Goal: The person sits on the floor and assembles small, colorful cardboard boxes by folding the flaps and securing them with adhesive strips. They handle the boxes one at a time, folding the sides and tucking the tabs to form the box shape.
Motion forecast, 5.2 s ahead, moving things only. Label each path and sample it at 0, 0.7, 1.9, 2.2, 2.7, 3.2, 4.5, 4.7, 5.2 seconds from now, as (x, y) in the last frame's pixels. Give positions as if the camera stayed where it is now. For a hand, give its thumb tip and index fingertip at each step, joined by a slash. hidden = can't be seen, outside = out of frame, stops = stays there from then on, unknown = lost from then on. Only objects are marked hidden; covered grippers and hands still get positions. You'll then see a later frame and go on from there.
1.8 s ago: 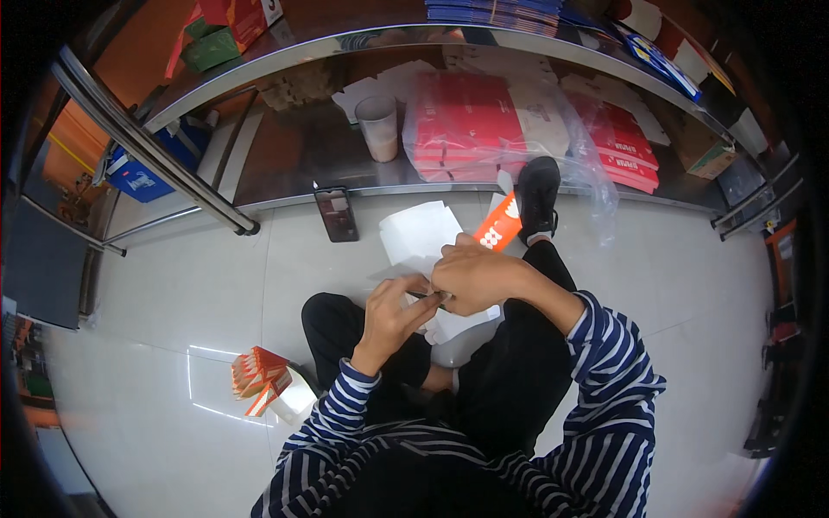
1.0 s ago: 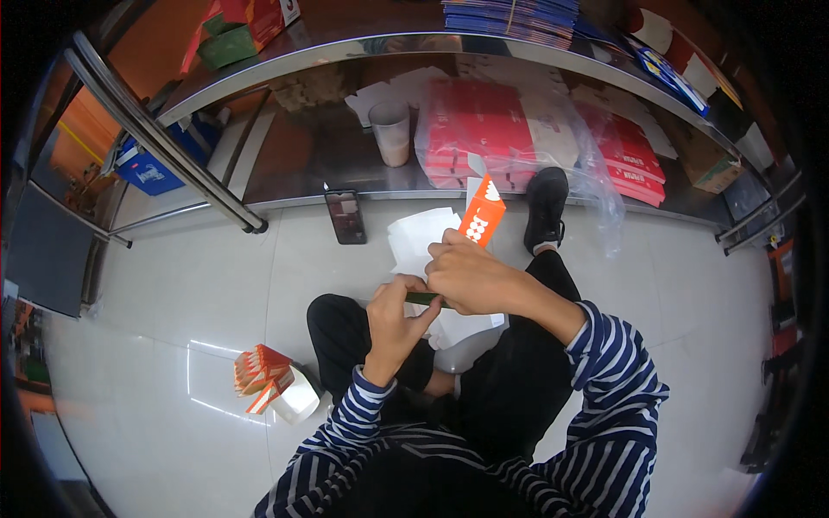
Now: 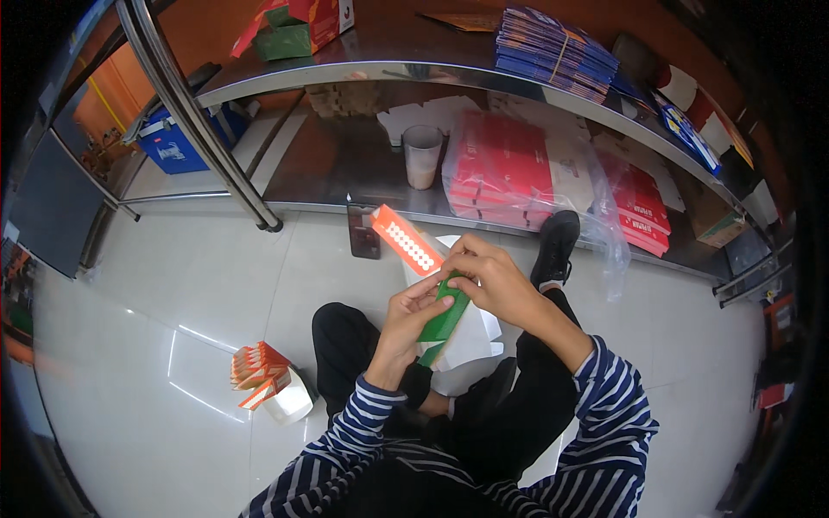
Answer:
colorful cardboard food box: (431, 278) (433, 277) (448, 272) (435, 277) (432, 312) (475, 245) (470, 252) (432, 245) (446, 238)
left hand: (451, 303)/(450, 274) (447, 310)/(449, 274) (445, 299)/(431, 269) (390, 291)/(383, 267) (388, 269)/(388, 272) (416, 280)/(416, 263) (418, 309)/(398, 226) (417, 314)/(403, 233) (418, 327)/(426, 243)
right hand: (456, 285)/(448, 274) (453, 286)/(454, 269) (455, 290)/(451, 275) (471, 275)/(476, 274) (434, 290)/(435, 275) (452, 296)/(436, 283) (439, 325)/(439, 306) (450, 327)/(445, 311) (449, 314)/(446, 303)

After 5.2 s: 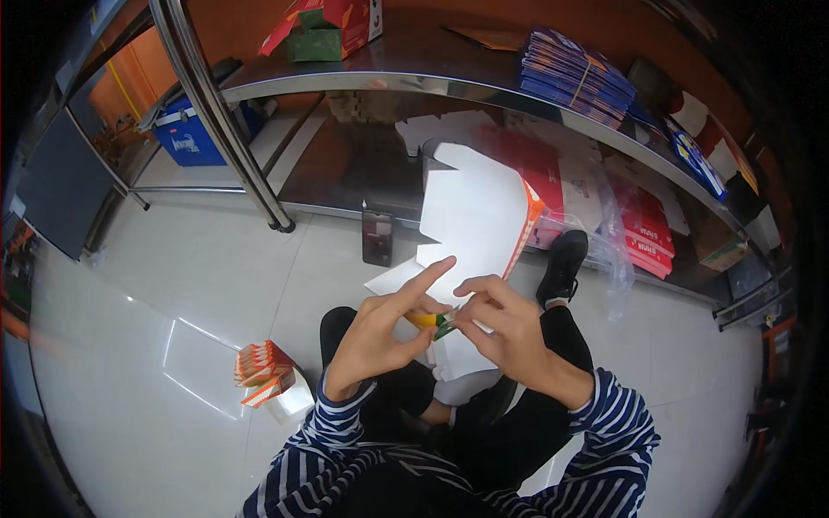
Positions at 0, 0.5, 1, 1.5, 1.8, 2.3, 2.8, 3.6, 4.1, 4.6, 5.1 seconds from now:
colorful cardboard food box: (464, 253) (473, 270) (442, 311) (473, 323) (455, 289) (449, 280) (448, 301) (463, 322) (445, 281) (415, 283) (418, 282)
left hand: (432, 337)/(446, 256) (439, 336)/(440, 259) (405, 310)/(403, 290) (435, 321)/(431, 309) (440, 324)/(435, 318) (442, 330)/(441, 319) (440, 330)/(422, 286) (448, 329)/(447, 328) (461, 312)/(455, 314) (472, 321)/(459, 318) (469, 319)/(459, 316)
right hand: (462, 325)/(460, 314) (459, 319)/(459, 306) (490, 288)/(477, 271) (470, 293)/(467, 284) (463, 312)/(459, 300) (459, 329)/(453, 316) (485, 309)/(480, 301) (479, 336)/(467, 323) (484, 328)/(480, 320) (487, 327)/(485, 324) (489, 324)/(488, 322)

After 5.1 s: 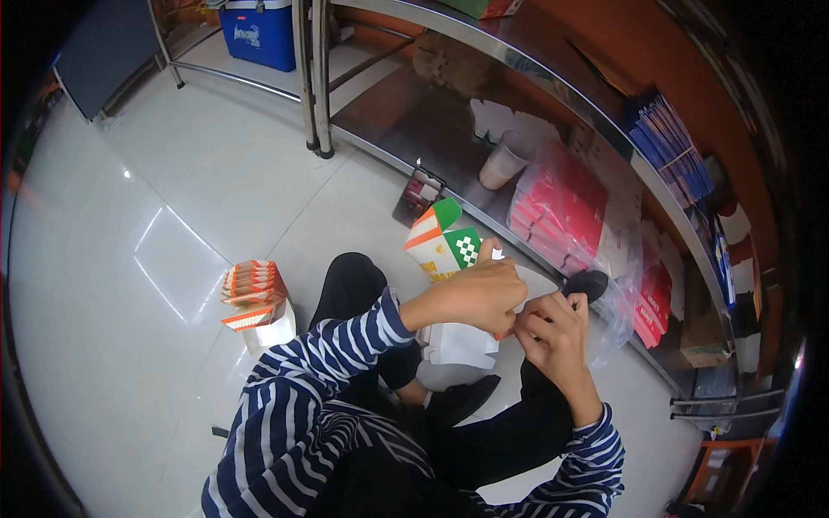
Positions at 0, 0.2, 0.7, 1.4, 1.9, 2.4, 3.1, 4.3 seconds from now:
colorful cardboard food box: (469, 262) (471, 262) (483, 265) (502, 245) (491, 278) (519, 274) (527, 262) (448, 328)
left hand: (504, 317)/(494, 309) (505, 314)/(494, 308) (504, 325)/(518, 301) (467, 259)/(444, 209) (481, 257)/(477, 241) (485, 270)/(489, 254) (494, 319)/(510, 301) (437, 262)/(442, 258)
right hand: (521, 329)/(524, 326) (518, 329)/(521, 327) (506, 321)/(529, 294) (524, 300)/(520, 276) (522, 296)/(519, 283) (517, 305)/(525, 294) (518, 323)/(524, 308) (513, 283)/(513, 262)

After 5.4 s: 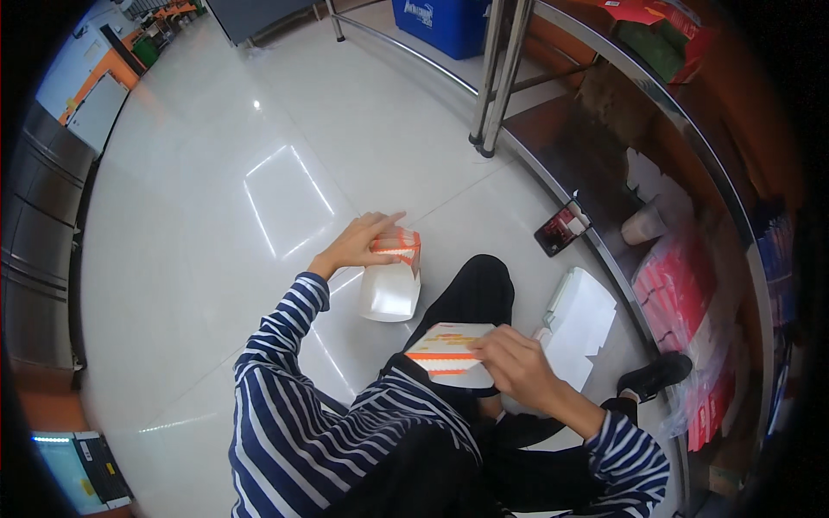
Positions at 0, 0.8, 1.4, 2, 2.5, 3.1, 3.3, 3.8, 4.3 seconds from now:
colorful cardboard food box: (453, 355) (417, 308) (384, 302) (387, 309) (387, 300) (368, 297) stops
left hand: (397, 261)/(402, 213) (398, 247)/(392, 241) (394, 250)/(392, 244) (396, 254)/(391, 249) (390, 254)/(388, 247) (385, 252)/(383, 247) (384, 256)/(382, 248) (374, 319)/(392, 253) (379, 309)/(383, 259)
right hand: (486, 357)/(482, 351) (454, 319)/(451, 314) (403, 283)/(397, 276) (407, 307)/(405, 299) (380, 338)/(387, 321) (371, 334)/(375, 331) (369, 335)/(373, 333) (362, 333)/(366, 309) (357, 334)/(365, 309)

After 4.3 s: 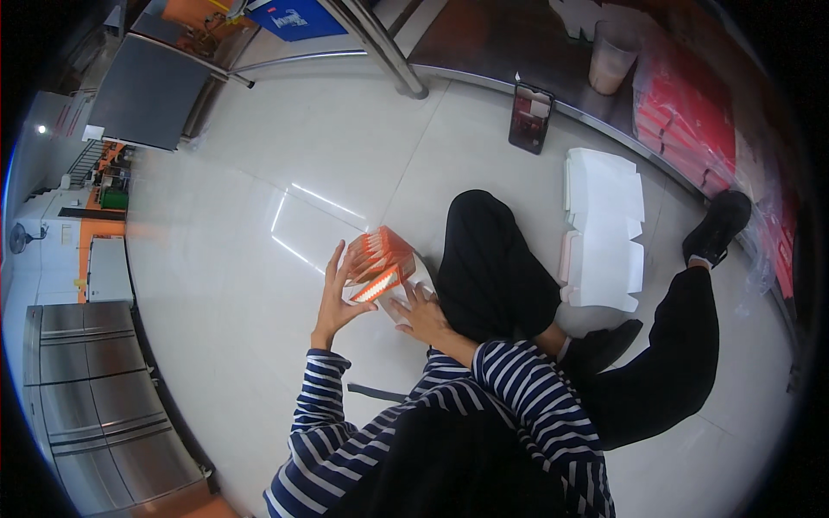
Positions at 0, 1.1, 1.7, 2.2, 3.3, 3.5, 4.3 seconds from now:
left hand: (381, 303)/(362, 255) (383, 298)/(368, 280) (381, 298)/(367, 279) (388, 303)/(371, 279) (445, 236)/(438, 220) (577, 313)/(595, 291) (563, 282)/(583, 282)
right hand: (397, 326)/(393, 299) (399, 325)/(402, 298) (398, 326)/(400, 299) (400, 323)/(400, 297) (529, 334)/(517, 334) (629, 414)/(608, 412) (572, 209)/(577, 199)

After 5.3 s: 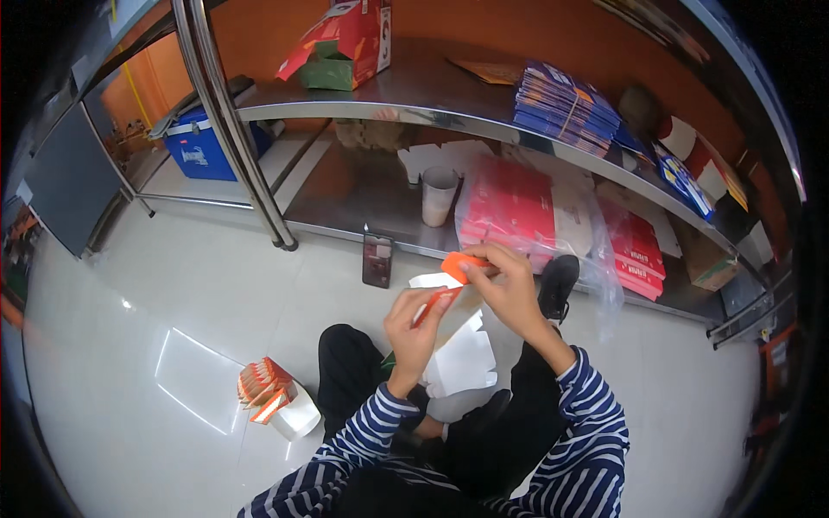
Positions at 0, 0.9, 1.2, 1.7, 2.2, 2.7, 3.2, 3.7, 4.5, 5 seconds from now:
colorful cardboard food box: (443, 311) (444, 314) (440, 312) (434, 293) (426, 308) (417, 315) (424, 343) (442, 327) (442, 311) (431, 302)
left hand: (446, 299)/(442, 288) (456, 329)/(459, 321) (458, 336)/(465, 326) (452, 331)/(456, 321) (447, 324)/(434, 299) (393, 324)/(387, 316) (418, 339)/(421, 324) (436, 349)/(441, 339) (430, 341)/(432, 335) (428, 335)/(431, 327)
right hand: (466, 267)/(465, 256) (467, 319)/(462, 311) (471, 327)/(466, 320) (469, 328)/(446, 307) (466, 320)/(449, 295) (476, 302)/(463, 287) (444, 319)/(447, 313) (452, 327)/(447, 326) (446, 333)/(434, 324) (438, 334)/(430, 321)

